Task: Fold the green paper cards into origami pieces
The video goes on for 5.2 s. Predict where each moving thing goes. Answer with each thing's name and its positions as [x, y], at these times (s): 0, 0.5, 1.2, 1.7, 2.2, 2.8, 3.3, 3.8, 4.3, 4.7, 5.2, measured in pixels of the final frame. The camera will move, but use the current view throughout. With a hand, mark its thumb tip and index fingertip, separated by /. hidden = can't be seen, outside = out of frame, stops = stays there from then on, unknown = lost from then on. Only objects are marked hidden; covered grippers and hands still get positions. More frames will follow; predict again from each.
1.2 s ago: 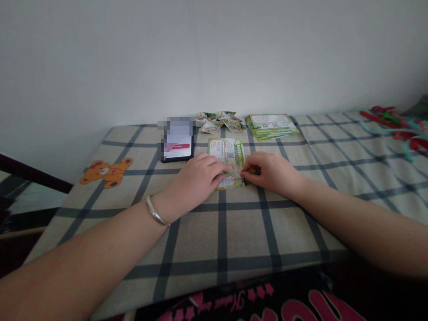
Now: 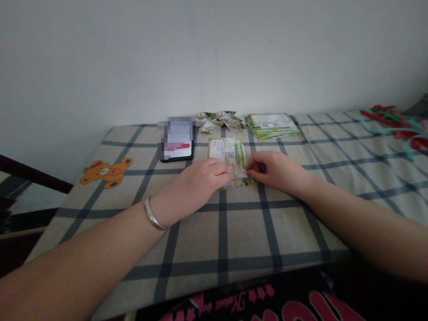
folded green printed paper: [235, 175] [233, 176] [233, 177] [235, 176] [234, 175] [234, 174] [230, 181] [230, 181] [228, 178] [227, 175] [229, 169]
left hand: [224, 183]/[232, 181] [225, 181]/[229, 181] [225, 181]/[227, 183] [226, 183]/[229, 182] [222, 181]/[224, 183] [219, 178]/[221, 179] [227, 182]/[232, 164] [228, 186]/[226, 169] [231, 187]/[227, 165] [226, 179]/[230, 163] [224, 170]/[232, 162]
right hand: [250, 173]/[250, 173] [247, 179]/[239, 181] [245, 178]/[235, 181] [248, 177]/[240, 181] [255, 177]/[248, 181] [257, 173]/[251, 174] [244, 181]/[238, 174] [244, 180]/[241, 176] [245, 175]/[243, 177] [244, 173]/[243, 170] [249, 167]/[251, 169]

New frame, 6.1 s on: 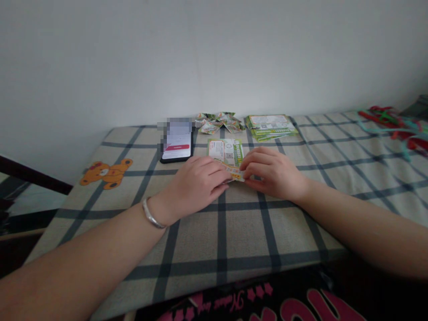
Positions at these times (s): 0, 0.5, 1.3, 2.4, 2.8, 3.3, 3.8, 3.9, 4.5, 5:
folded green printed paper: [233, 173] [235, 179] [235, 182] [232, 181] [233, 183] [235, 180] [235, 179] [235, 179] [232, 178] [232, 178]
left hand: [227, 184]/[229, 180] [226, 183]/[229, 184] [222, 182]/[225, 187] [232, 193]/[230, 183] [230, 191]/[237, 184] [228, 191]/[230, 194] [231, 193]/[226, 189] [232, 192]/[228, 185] [231, 192]/[230, 168] [230, 190]/[235, 169]
right hand: [244, 180]/[245, 180] [248, 175]/[240, 170] [245, 178]/[238, 178] [239, 176]/[237, 173] [239, 176]/[237, 172] [244, 170]/[242, 168] [246, 168]/[242, 168] [244, 170]/[242, 168] [240, 176]/[239, 168] [243, 171]/[239, 164]

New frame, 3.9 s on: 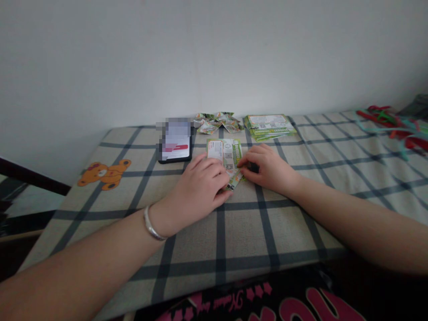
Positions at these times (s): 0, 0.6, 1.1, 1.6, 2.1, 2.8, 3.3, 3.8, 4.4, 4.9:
folded green printed paper: [234, 179] [231, 179] [231, 179] [230, 178] [226, 172] [227, 172] [228, 173] [232, 172] [235, 174] [235, 174]
left hand: [230, 193]/[227, 185] [230, 192]/[229, 168] [228, 190]/[234, 169] [223, 185]/[232, 170] [222, 178]/[227, 160] [225, 177]/[227, 168] [224, 176]/[225, 169] [227, 177]/[228, 176] [228, 180]/[230, 180] [230, 181]/[227, 184]
right hand: [243, 170]/[240, 168] [239, 177]/[237, 169] [242, 171]/[238, 164] [243, 170]/[244, 171] [242, 170]/[245, 171] [242, 171]/[247, 170] [239, 173]/[239, 172] [239, 174]/[240, 175] [242, 175]/[241, 178] [240, 178]/[240, 179]

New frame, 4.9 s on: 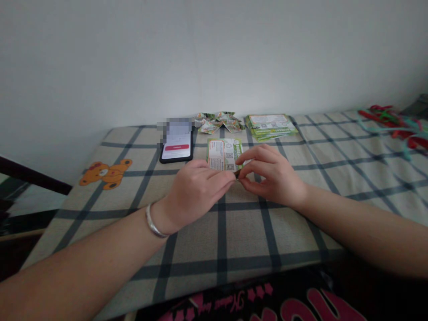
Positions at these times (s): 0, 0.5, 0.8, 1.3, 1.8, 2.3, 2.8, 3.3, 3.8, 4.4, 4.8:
folded green printed paper: [237, 174] [236, 173] [235, 173] [233, 173] [232, 175] [228, 173] [232, 162] [234, 156] [231, 158] [232, 163] [228, 174]
left hand: [232, 181]/[228, 183] [230, 179]/[227, 182] [230, 179]/[225, 181] [228, 178]/[222, 180] [229, 178]/[225, 179] [226, 176]/[221, 173] [221, 170]/[219, 171] [220, 171]/[221, 163] [219, 173]/[225, 154] [225, 179]/[228, 158] [230, 186]/[233, 165]
right hand: [241, 177]/[242, 179] [242, 175]/[242, 175] [243, 174]/[243, 175] [242, 172]/[242, 168] [241, 176]/[239, 177] [247, 172]/[246, 174] [250, 159]/[250, 161] [253, 154]/[253, 155] [247, 162]/[248, 157] [238, 178]/[231, 171] [234, 187]/[228, 176]

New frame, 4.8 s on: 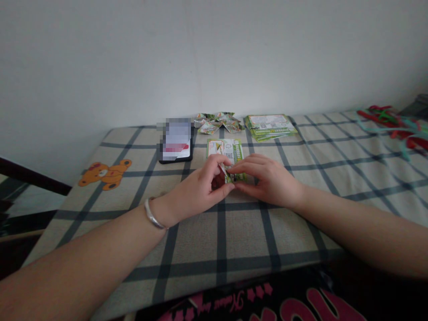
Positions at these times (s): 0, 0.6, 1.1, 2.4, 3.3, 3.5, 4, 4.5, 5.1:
folded green printed paper: [227, 174] [230, 171] [227, 162] [227, 167] [229, 167] [230, 166] [233, 168] stops
left hand: [230, 186]/[232, 165] [227, 184]/[233, 164] [217, 169]/[221, 151] [220, 171]/[223, 163] [225, 177]/[226, 177] [223, 178]/[229, 179] [226, 179]/[231, 181] stops
right hand: [234, 187]/[227, 176] [241, 177]/[238, 176] [244, 169]/[244, 169] [245, 166]/[243, 165] [244, 168]/[242, 168] [245, 170]/[242, 170] [243, 172]/[237, 171] stops

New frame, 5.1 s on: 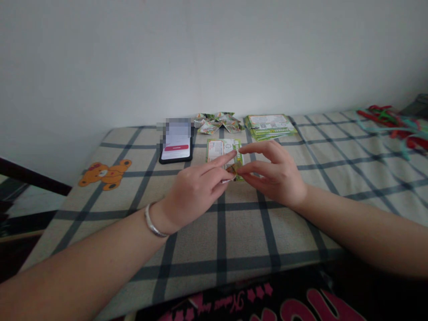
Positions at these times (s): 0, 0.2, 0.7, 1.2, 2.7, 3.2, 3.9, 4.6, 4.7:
folded green printed paper: [232, 170] [232, 172] [233, 174] [234, 175] [234, 174] [227, 172] [229, 162] [226, 175] [226, 174]
left hand: [227, 181]/[230, 181] [228, 178]/[231, 181] [227, 182]/[234, 182] [227, 184]/[233, 182] [226, 180]/[229, 178] [225, 175]/[220, 168] [219, 169]/[219, 159] [227, 178]/[227, 176] [227, 177]/[228, 176]
right hand: [243, 173]/[239, 173] [243, 173]/[240, 173] [240, 175]/[239, 177] [240, 175]/[241, 175] [238, 175]/[236, 168] [242, 173]/[241, 174] [247, 162]/[245, 164] [240, 177]/[236, 177] [239, 176]/[237, 177]

